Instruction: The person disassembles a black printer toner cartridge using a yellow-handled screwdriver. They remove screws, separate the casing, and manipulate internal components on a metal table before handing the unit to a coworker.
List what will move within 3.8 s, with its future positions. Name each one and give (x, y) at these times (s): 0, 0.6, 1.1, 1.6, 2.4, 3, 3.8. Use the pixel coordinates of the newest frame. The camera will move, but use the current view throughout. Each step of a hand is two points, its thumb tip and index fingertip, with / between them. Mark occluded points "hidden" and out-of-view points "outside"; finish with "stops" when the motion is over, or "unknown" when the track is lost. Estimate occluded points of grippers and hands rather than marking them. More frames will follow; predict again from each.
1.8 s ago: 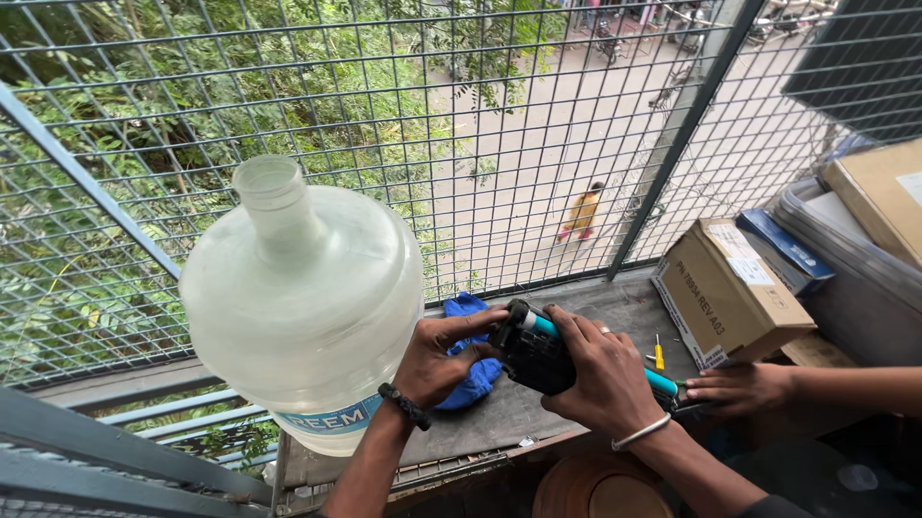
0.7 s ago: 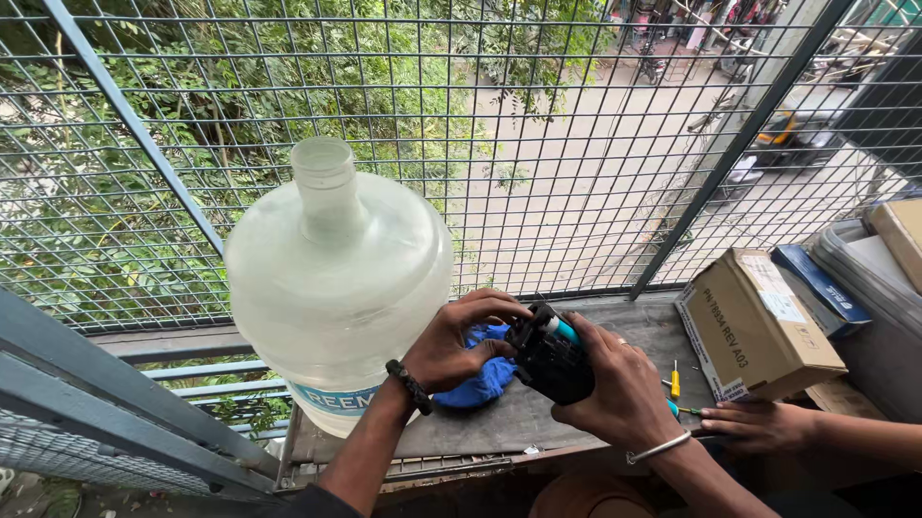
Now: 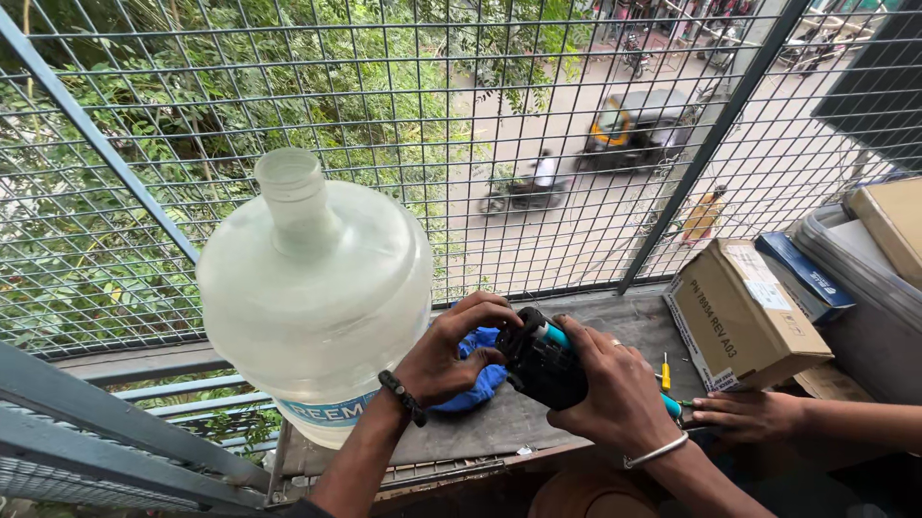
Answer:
black toner cartridge with teal drum: (579, 373) (601, 375) (597, 373) (619, 375) (579, 390) (584, 382) (613, 419)
black cartridge end cap: (517, 337) (523, 338) (517, 333) (505, 351) (488, 368) (506, 376) (597, 427)
left hand: (493, 361)/(517, 327) (541, 398)/(511, 313) (512, 370)/(514, 318) (492, 361)/(499, 319) (538, 400)/(464, 310) (564, 419)/(502, 318) (620, 470)/(594, 383)
right hand: (558, 414)/(557, 314) (564, 402)/(566, 308) (561, 406)/(558, 310) (569, 403)/(544, 312) (535, 420)/(526, 335) (544, 414)/(550, 362) (651, 447)/(650, 404)

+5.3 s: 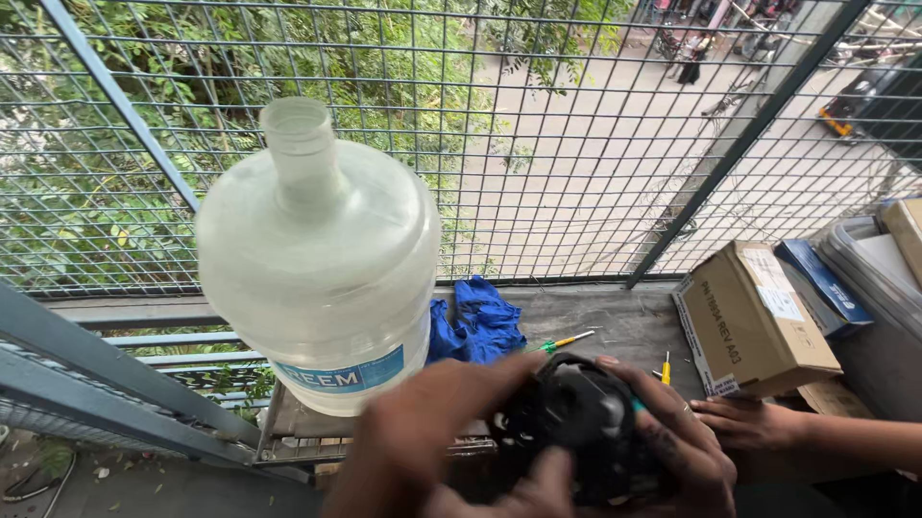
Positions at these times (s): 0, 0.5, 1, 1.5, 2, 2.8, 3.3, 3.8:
black toner cartridge with teal drum: (594, 429) (610, 436) (633, 447) (622, 464) (617, 460) (679, 453) (689, 432) (658, 408)
black cartridge end cap: (562, 417) (599, 447) (624, 464) (612, 479) (609, 473) (687, 464) (680, 442) (637, 408)
left hand: (546, 457)/(538, 351) (581, 490)/(598, 393) (611, 484)/(645, 390) (609, 512)/(639, 430) (605, 500)/(633, 444) (655, 491)/(667, 360) (612, 443)/(663, 349) (638, 447)/(646, 335)
right hand: (615, 485)/(641, 423) (646, 450)/(633, 394) (673, 455)/(650, 383) (679, 463)/(665, 418) (671, 471)/(660, 423) (701, 424)/(637, 376) (745, 443)/(703, 353) (725, 379)/(661, 339)

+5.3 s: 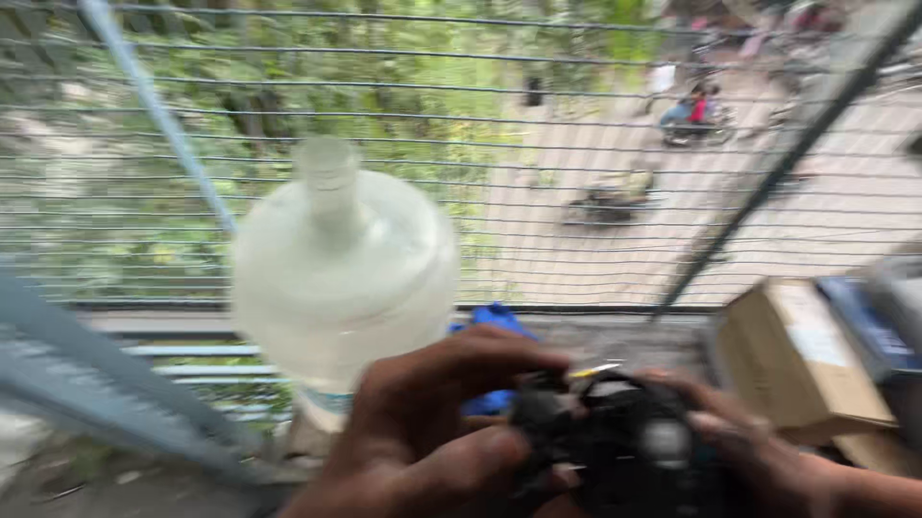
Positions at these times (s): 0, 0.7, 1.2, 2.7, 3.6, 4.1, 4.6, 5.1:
black toner cartridge with teal drum: (634, 443) (648, 461) (661, 471) outside (738, 512) (686, 485) (674, 503) (693, 479)
black cartridge end cap: (542, 424) (552, 447) (628, 479) hidden hidden outside outside outside
left hand: (499, 452)/(555, 371) (567, 490)/(572, 385) outside/(655, 446) outside outside outside/(624, 426) outside/(596, 467) outside/(679, 469)
right hand: (710, 474)/(678, 375) (673, 479)/(693, 418) (693, 488)/(696, 418) (750, 509)/(703, 466) outside/(718, 458) outside/(658, 466) outside/(637, 460) (758, 434)/(682, 400)

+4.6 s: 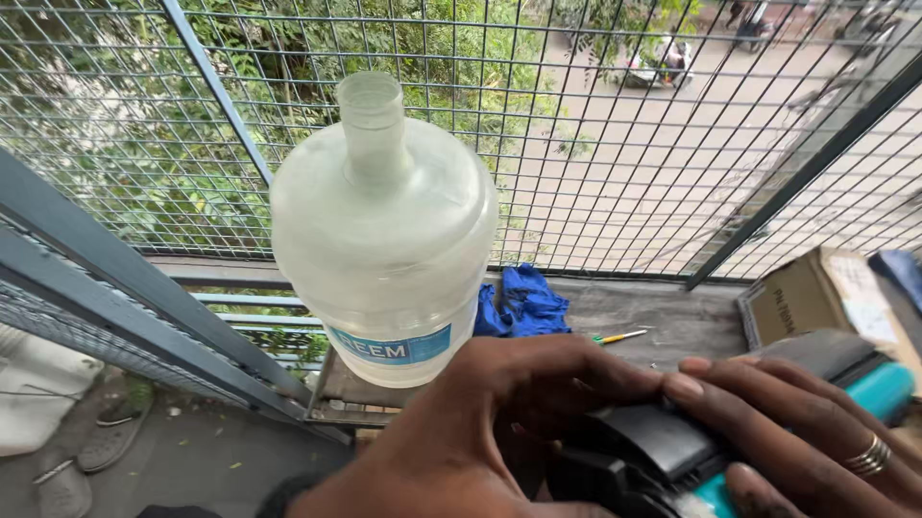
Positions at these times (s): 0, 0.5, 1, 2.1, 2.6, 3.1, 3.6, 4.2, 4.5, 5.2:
black toner cartridge with teal drum: (728, 432) (740, 422) (783, 431) (682, 352) (653, 326) (615, 264) (657, 261) (642, 357) (595, 350) (578, 336)
black cartridge end cap: (612, 486) (742, 446) (809, 446) (681, 382) (667, 360) (699, 350) (733, 354) (703, 406) (646, 391) (647, 388)
left hand: outside/(652, 388) (681, 505)/(745, 391) (747, 467)/(776, 425) (699, 444)/(650, 275) (706, 401)/(653, 261) (709, 372)/(656, 253) (725, 331)/(713, 258) (683, 440)/(670, 355) (626, 402)/(610, 336) (607, 396)/(610, 329)
right hand: (739, 470)/(685, 397) (808, 394)/(727, 358) (758, 412)/(737, 343) (702, 360)/(735, 327) (680, 359)/(734, 297) (720, 392)/(754, 290) (729, 408)/(805, 305) (660, 396)/(718, 378) (627, 395)/(677, 379) (629, 403)/(667, 383)

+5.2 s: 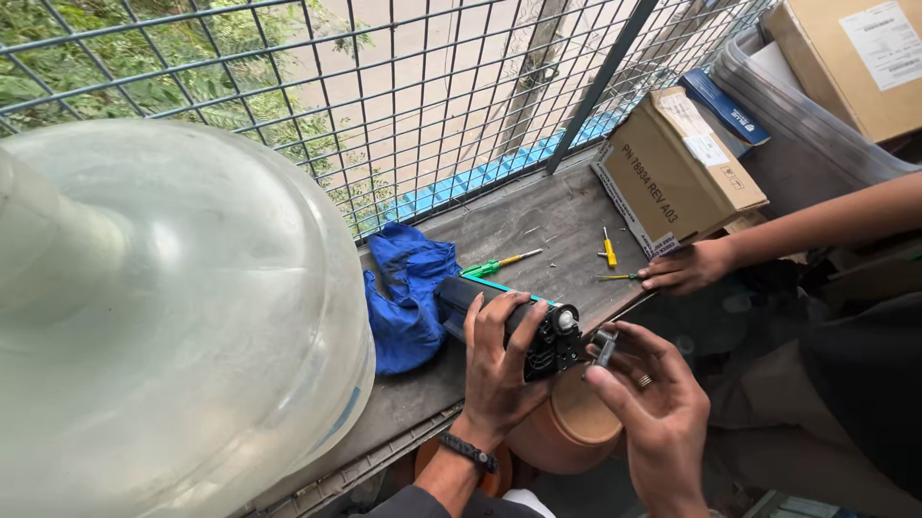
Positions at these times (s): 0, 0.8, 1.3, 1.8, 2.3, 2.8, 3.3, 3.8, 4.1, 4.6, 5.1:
black toner cartridge with teal drum: (504, 322) (505, 324) (502, 319) (490, 313) (486, 313) (484, 309) (485, 307) (488, 303) (503, 310) (511, 309) (516, 315)
black cartridge end cap: (605, 348) (574, 348) (564, 340) (540, 329) (536, 328) (533, 323) stops
left hand: (560, 365)/(541, 305) (557, 355)/(528, 297) (567, 361)/(541, 299) (569, 361)/(537, 295) (563, 353)/(533, 293) (562, 345)/(528, 290) (542, 332)/(523, 278) (545, 326)/(529, 281) (558, 341)/(517, 283) (554, 337)/(517, 278) (560, 347)/(519, 285)
right hand: (599, 378)/(618, 329) (580, 367)/(589, 322) (550, 368)/(586, 311) (520, 356)/(562, 298) (516, 351)/(555, 297) (527, 348)/(554, 293) (522, 342)/(532, 287) (534, 336)/(542, 282) (533, 324)/(539, 270) (523, 288)/(535, 257) (511, 310)/(510, 281)

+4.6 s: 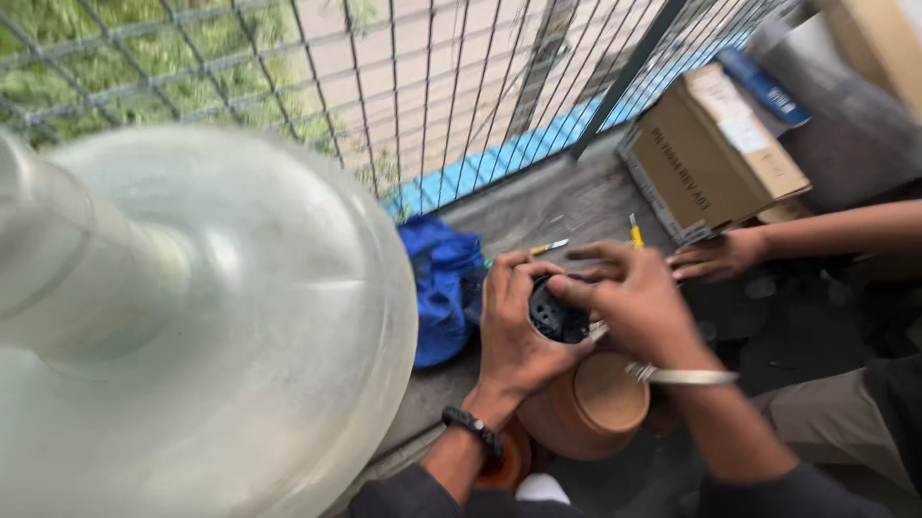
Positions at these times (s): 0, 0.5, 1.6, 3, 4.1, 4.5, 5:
black toner cartridge with teal drum: (545, 305) (551, 312) (565, 321) (553, 320) (551, 330) stops
black cartridge end cap: (558, 309) (564, 316) (568, 319) (560, 316) (566, 329) (568, 330) (559, 329)
small metal screw: (579, 254) (579, 254) (583, 258) (593, 292) (561, 317) (608, 311) (668, 303)
left hand: (590, 334)/(552, 274) (597, 344)/(555, 281) (594, 332)/(550, 281) (587, 344)/(523, 276) (596, 344)/(522, 289) (596, 351)/(524, 289) (584, 354)/(518, 290)
right hand: (557, 283)/(567, 250) (549, 308)/(544, 276) (594, 276)/(593, 262) (610, 302)/(632, 278) (568, 329)/(612, 309) (591, 317)/(643, 303) (688, 312)/(691, 300)

